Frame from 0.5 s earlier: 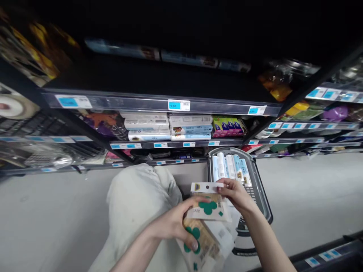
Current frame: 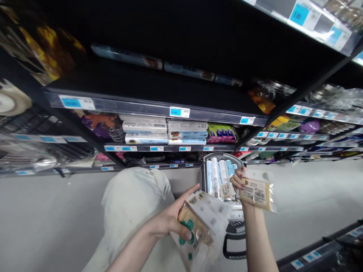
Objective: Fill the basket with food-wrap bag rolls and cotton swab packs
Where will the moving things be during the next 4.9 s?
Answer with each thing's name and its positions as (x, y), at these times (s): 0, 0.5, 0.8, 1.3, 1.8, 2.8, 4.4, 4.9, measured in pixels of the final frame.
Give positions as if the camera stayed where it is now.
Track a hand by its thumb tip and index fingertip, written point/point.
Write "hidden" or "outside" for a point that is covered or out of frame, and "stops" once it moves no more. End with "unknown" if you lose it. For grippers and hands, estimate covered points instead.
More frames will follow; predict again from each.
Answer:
stack of cotton swab packs with green clover logo: (201, 228) (203, 230) (203, 231) (201, 226) (197, 204) (181, 201) (184, 203) (189, 199)
cotton swab pack with green clover logo: (257, 192) (253, 204) (233, 190) (230, 193) hidden hidden hidden hidden
cotton swab pack with green clover logo: hidden hidden hidden hidden hidden (200, 189) (216, 205) hidden
cotton swab pack with green clover logo: hidden hidden hidden hidden hidden hidden (184, 210) (189, 205)
left hand: (188, 243)/(198, 186) (189, 243)/(200, 190) (189, 243)/(200, 190) (192, 235)/(198, 187) (195, 208)/(196, 193) (182, 202)/(182, 183) (185, 204)/(183, 188) (188, 200)/(183, 185)
right hand: (250, 172)/(244, 171) (253, 179)/(243, 185) (239, 190)/(240, 192) (238, 193)/(236, 192) unknown

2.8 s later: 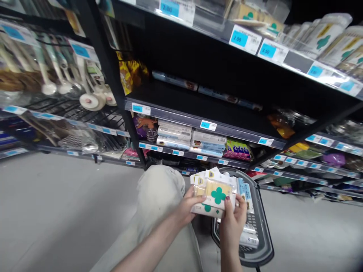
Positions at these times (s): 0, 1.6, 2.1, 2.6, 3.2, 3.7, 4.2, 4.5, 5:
stack of cotton swab packs with green clover logo: (205, 196) (208, 199) (210, 198) (210, 196) (215, 200) (211, 197) (210, 195) (212, 188) (212, 191)
cotton swab pack with green clover logo: (219, 193) (231, 212) hidden hidden (238, 208) stops
cotton swab pack with green clover logo: hidden (207, 205) (210, 203) (210, 200) (214, 205) (212, 203) (254, 215) (216, 199) (217, 203)
left hand: (208, 196)/(205, 183) (210, 198)/(206, 187) (211, 197)/(205, 186) (212, 195)/(204, 184) (216, 199)/(209, 189) (210, 193)/(206, 187) (211, 195)/(206, 189) (207, 191)/(207, 189) (215, 199)/(210, 191)
right hand: (230, 198)/(235, 196) (239, 213)/(242, 207) unknown

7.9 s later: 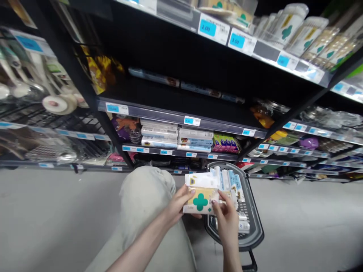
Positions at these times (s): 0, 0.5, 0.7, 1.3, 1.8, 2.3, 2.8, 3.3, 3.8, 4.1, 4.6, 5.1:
stack of cotton swab packs with green clover logo: (201, 193) (200, 194) (195, 193) (195, 181) (193, 185) (193, 187) (196, 191) (199, 190) (202, 188) (202, 191) (194, 188) (195, 179)
cotton swab pack with green clover logo: (201, 199) (201, 203) (215, 199) (200, 197) (202, 199) (201, 200) (228, 192) (229, 196) (230, 194) (230, 194) hidden hidden
cotton swab pack with green clover logo: hidden hidden hidden hidden hidden hidden (198, 195) (200, 194) (202, 191) (203, 196) (223, 191) (203, 191)
left hand: (198, 190)/(198, 187) (195, 191)/(197, 186) (195, 192)/(196, 185) (193, 188)/(193, 181) (195, 191)/(192, 186) (196, 191)/(193, 185) (196, 190)/(194, 184) (199, 188)/(195, 184) (201, 187)/(198, 182) (202, 190)/(197, 185) (195, 186)/(193, 182) (191, 184)/(194, 182)
right hand: (212, 201)/(218, 193) (210, 202)/(215, 201) (221, 200)/(227, 200) (186, 203)/(187, 191) (220, 197)/(223, 197) (217, 198)/(218, 203) (238, 199)/(239, 202) (233, 197)/(233, 200) (231, 198)/(229, 202) (216, 206)/(214, 203) (233, 204)/(236, 203) (188, 212)/(184, 198)

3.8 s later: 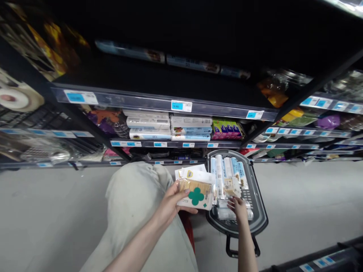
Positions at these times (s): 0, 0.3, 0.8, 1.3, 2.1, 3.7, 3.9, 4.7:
stack of cotton swab packs with green clover logo: (195, 189) (195, 193) (185, 191) (184, 183) (188, 195) (198, 189) stops
cotton swab pack with green clover logo: (196, 193) (197, 199) (220, 197) (189, 203) (222, 199) hidden (231, 186) (229, 187)
cotton swab pack with green clover logo: hidden hidden hidden hidden (188, 201) (198, 194) stops
left hand: (193, 189)/(191, 181) (193, 195)/(190, 186) (184, 191)/(185, 183) (177, 192)/(184, 184) (188, 196)/(189, 188) (200, 188)/(196, 184) stops
right hand: (233, 191)/(231, 194) (213, 209)/(212, 203) (233, 213)/(237, 211) (175, 225)/(167, 212) (237, 196)/(238, 194) unknown

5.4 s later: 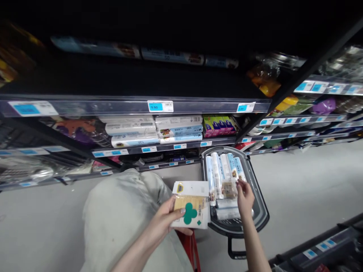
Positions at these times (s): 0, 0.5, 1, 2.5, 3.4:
stack of cotton swab packs with green clover logo: (191, 206) (181, 201) (165, 205) (182, 211) (187, 238)
cotton swab pack with green clover logo: (190, 211) (186, 209) (165, 220) (229, 189) hidden
left hand: (190, 209)/(190, 198) (177, 206)/(180, 198) (153, 208)/(170, 201) (180, 209)/(183, 198) (182, 234)/(192, 217)
right hand: (240, 185)/(237, 181) (201, 215)/(205, 206) (149, 240)/(142, 227) (233, 189)/(236, 189) (187, 232)/(185, 229)

